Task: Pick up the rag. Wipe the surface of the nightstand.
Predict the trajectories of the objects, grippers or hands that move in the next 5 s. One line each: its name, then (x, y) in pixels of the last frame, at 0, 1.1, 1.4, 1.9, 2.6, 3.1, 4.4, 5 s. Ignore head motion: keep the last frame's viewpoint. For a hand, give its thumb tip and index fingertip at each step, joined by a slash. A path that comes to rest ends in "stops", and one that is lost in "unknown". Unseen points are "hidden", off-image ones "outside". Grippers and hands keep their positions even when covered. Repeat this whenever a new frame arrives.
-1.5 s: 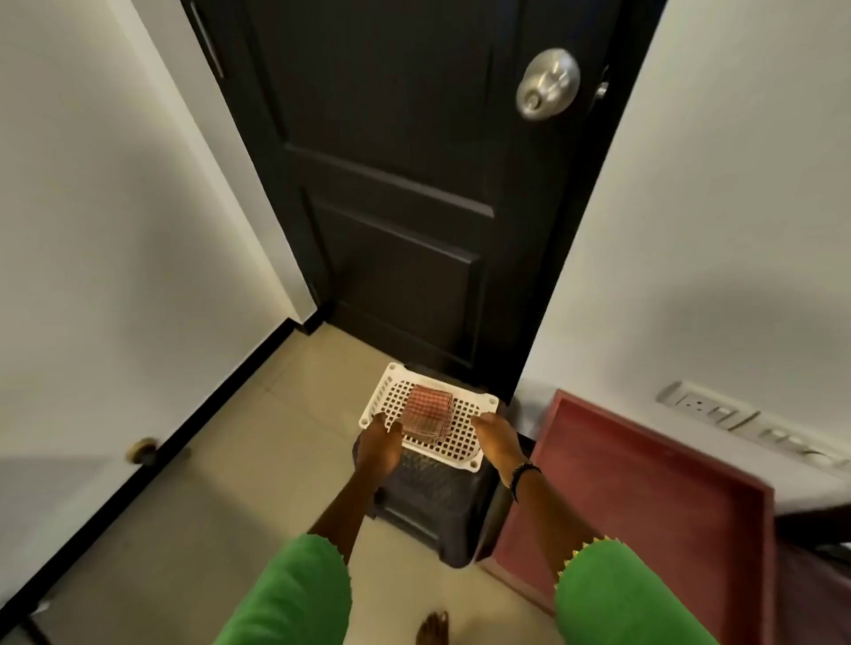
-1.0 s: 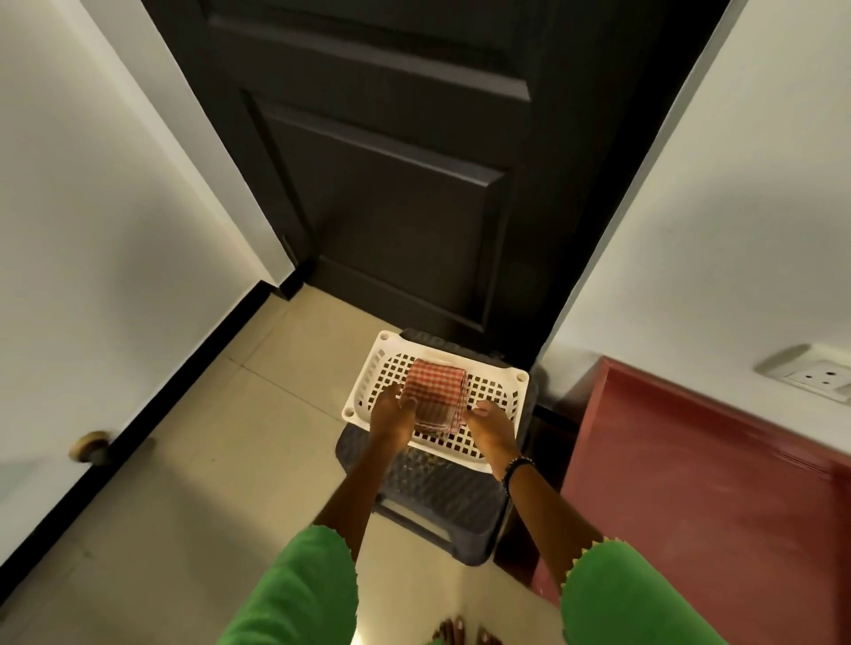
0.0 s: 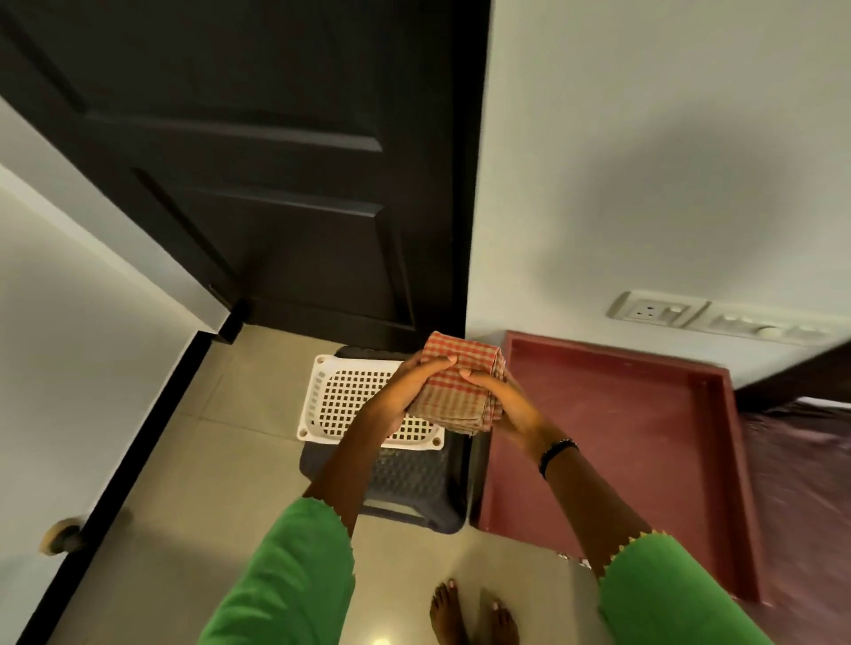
red and beige checkered rag: (456, 384) (647, 491) (687, 419) (626, 419) (611, 393) (632, 392) (540, 376) (528, 376)
left hand: (461, 360)/(460, 356) (510, 406)/(507, 394) (513, 386)/(517, 380) (512, 387)/(513, 383) (516, 389)/(511, 391) (516, 390)/(512, 386) (509, 384)/(505, 390) (509, 384)/(504, 389)
right hand: (463, 378)/(462, 363) (644, 486)/(642, 474) (684, 424)/(688, 408) (639, 425)/(620, 400) (619, 394)/(609, 380) (644, 397)/(627, 379) (521, 369)/(518, 366) (527, 379)/(514, 365)

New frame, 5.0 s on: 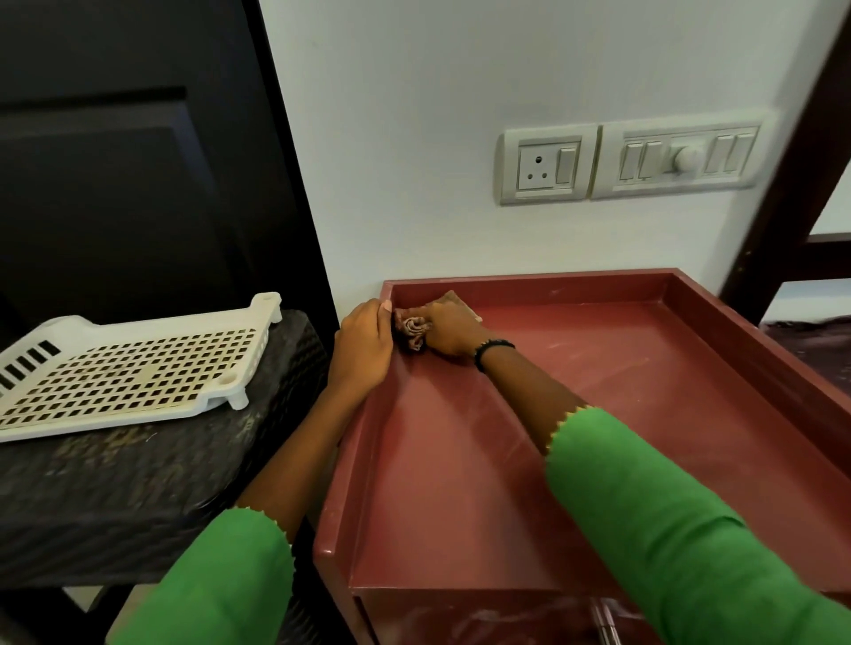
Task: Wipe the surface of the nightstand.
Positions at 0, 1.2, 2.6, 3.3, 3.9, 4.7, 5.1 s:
red and beige checkered rag: (425, 323) (631, 329) (603, 362) (645, 319) (758, 442) (733, 438) (599, 482)
left hand: (381, 300)/(382, 325) (389, 303)/(386, 313) (390, 310)/(387, 314) (388, 310)/(387, 309) (388, 310)/(386, 309) (263, 447)/(300, 422) (291, 457)/(327, 433)
right hand: (425, 332)/(407, 323) (610, 333)/(594, 321) (615, 367)/(585, 342) (611, 323)/(636, 308) (742, 462)/(743, 414) (734, 461)/(722, 467) (599, 522)/(567, 455)

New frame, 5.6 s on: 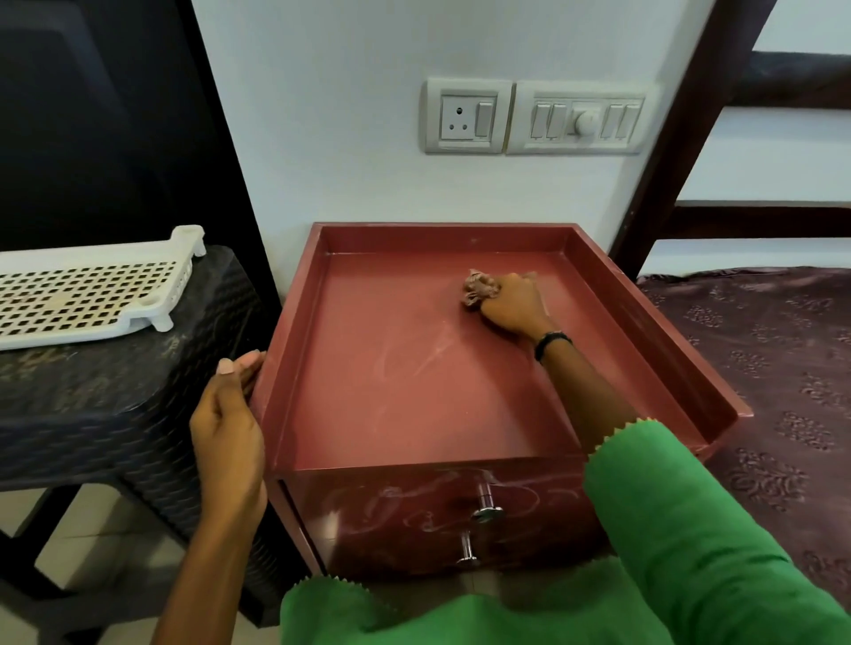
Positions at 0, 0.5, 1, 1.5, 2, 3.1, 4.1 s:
red and beige checkered rag: (488, 289) (441, 304) (344, 375) (458, 319) (385, 380) (371, 428) (339, 465)
right hand: (476, 300)/(480, 317) (431, 313)/(430, 324) (354, 411)/(314, 382) (450, 325)/(444, 327) (364, 395)/(352, 385) (340, 469)/(344, 401) (342, 496)/(300, 449)

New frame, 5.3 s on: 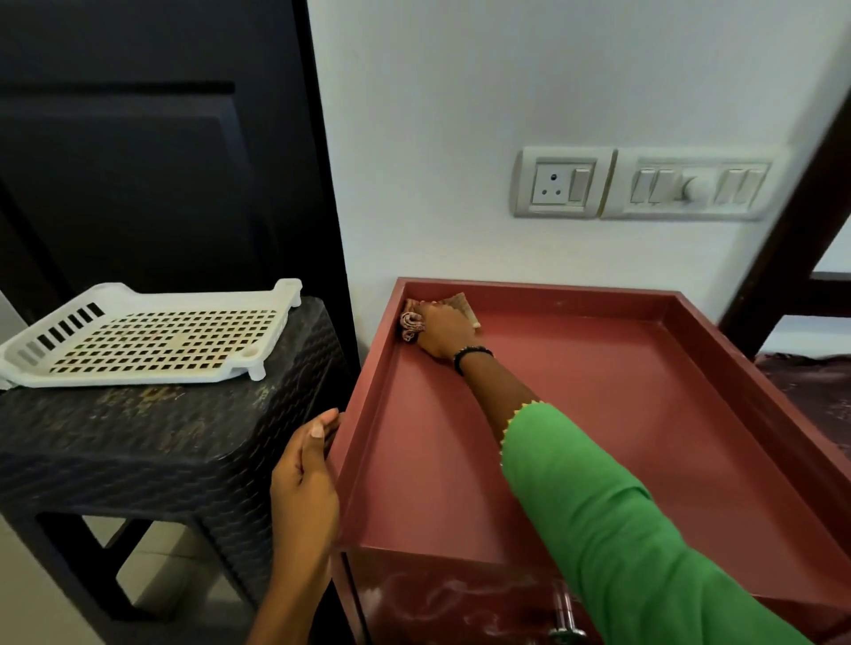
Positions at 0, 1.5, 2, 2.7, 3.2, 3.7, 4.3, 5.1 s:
red and beige checkered rag: (429, 318) (396, 466) (402, 360) (393, 282) (364, 369) (346, 455) (377, 371) (415, 285)
left hand: (306, 419)/(336, 403) (308, 427)/(343, 419) (305, 423)/(341, 408) (300, 423)/(340, 408) (297, 426)/(327, 404) (226, 450)/(311, 431) (293, 387)/(332, 382) (371, 379)/(349, 362)
right hand: (422, 330)/(419, 317) (366, 490)/(359, 444) (385, 378)/(387, 375) (383, 284)/(388, 291) (379, 387)/(355, 361) (363, 486)/(313, 451) (386, 377)/(354, 353) (413, 288)/(402, 277)

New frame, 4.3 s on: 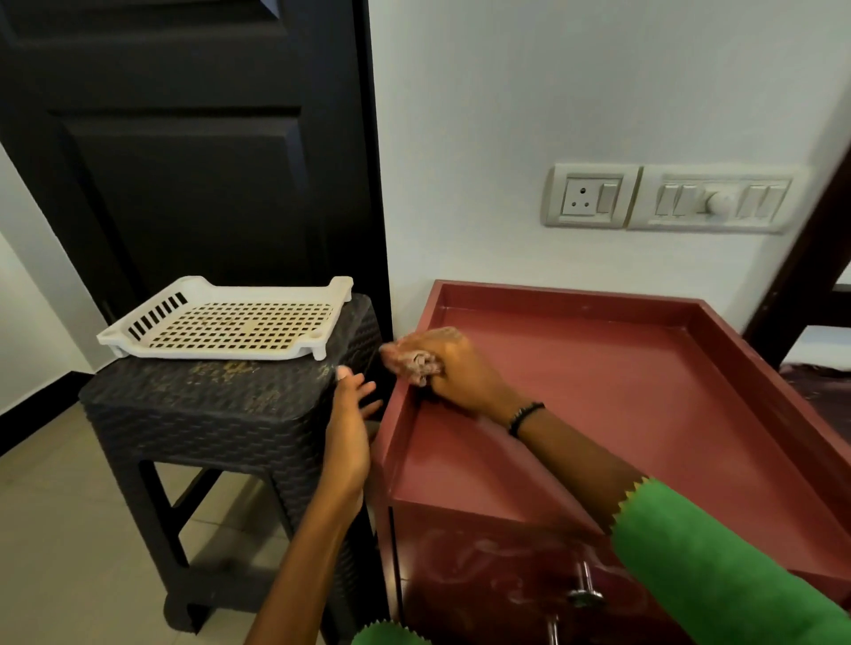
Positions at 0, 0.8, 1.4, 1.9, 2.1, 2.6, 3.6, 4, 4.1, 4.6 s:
red and beige checkered rag: (420, 359) (452, 287) (554, 298) (625, 300) (656, 302) (726, 304) (812, 415) outside outside outside
left hand: (356, 363)/(384, 364) (418, 362)/(397, 349) (422, 366)/(401, 356) (417, 366)/(391, 358) (421, 367)/(395, 361) (419, 370)/(391, 364) (423, 378)/(386, 374) stops
right hand: (428, 364)/(401, 342) (450, 290)/(440, 281) (534, 301)/(528, 303) (633, 307)/(626, 304) (661, 305)/(659, 303) (726, 307)/(721, 302) outside/(801, 402) outside/(850, 461) outside outside

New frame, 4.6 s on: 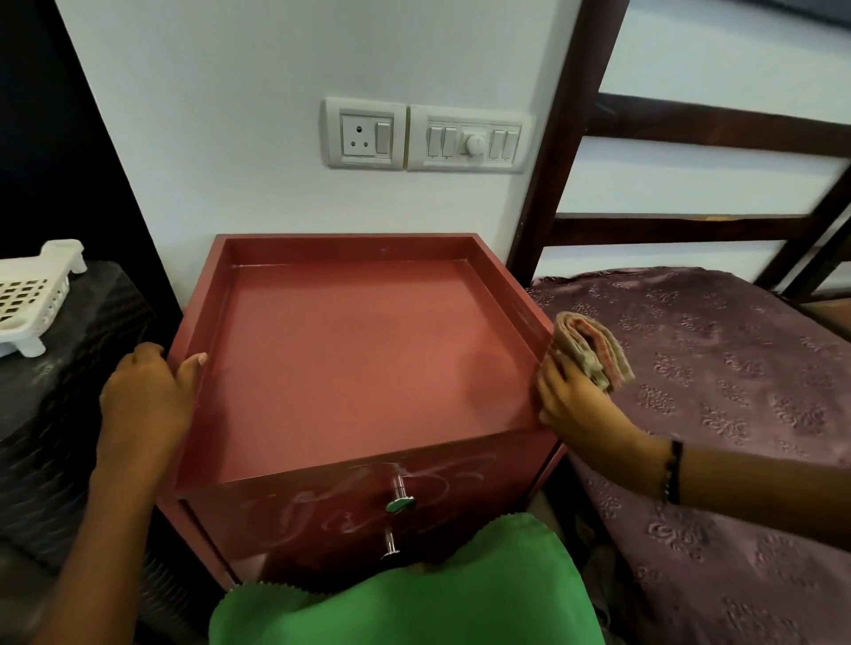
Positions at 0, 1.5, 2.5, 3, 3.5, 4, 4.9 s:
red and beige checkered rag: (590, 350) (508, 254) (471, 251) (457, 236) (395, 241) (290, 244) (321, 236)
left hand: (200, 351)/(153, 349) (199, 348)/(148, 349) (199, 348)/(154, 352) (198, 348)/(154, 349) (199, 348)/(160, 350) (198, 344)/(153, 337) (196, 341)/(156, 332)
right hand: (562, 397)/(561, 364) (485, 290)/(488, 270) (445, 257)/(450, 262) (448, 253)/(472, 239) (395, 263)/(410, 239) (277, 268)/(293, 241) (324, 263)/(342, 241)

